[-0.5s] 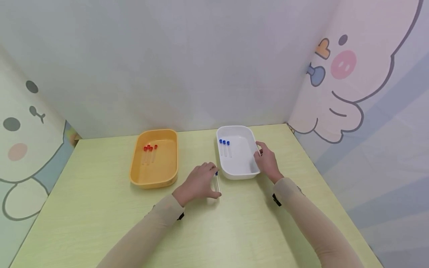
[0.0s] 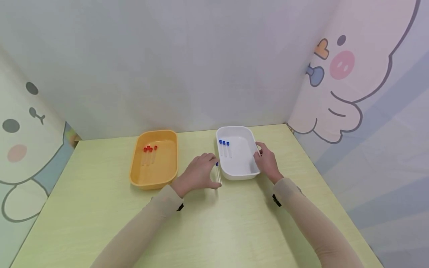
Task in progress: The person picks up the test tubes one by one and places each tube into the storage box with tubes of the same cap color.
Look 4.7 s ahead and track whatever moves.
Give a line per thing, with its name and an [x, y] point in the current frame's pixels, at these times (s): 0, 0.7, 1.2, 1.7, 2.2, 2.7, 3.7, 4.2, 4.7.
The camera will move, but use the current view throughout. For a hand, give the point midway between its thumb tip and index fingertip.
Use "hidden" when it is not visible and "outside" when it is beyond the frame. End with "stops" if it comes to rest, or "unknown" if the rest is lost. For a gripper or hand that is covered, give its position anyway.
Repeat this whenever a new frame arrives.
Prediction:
clear test tube with blue cap: [219, 173] [227, 159] [230, 155] [230, 153] stops
left hand: [220, 174] [229, 161] [231, 156] [232, 154] [234, 152] [235, 151] [234, 145] [229, 143] [209, 140]

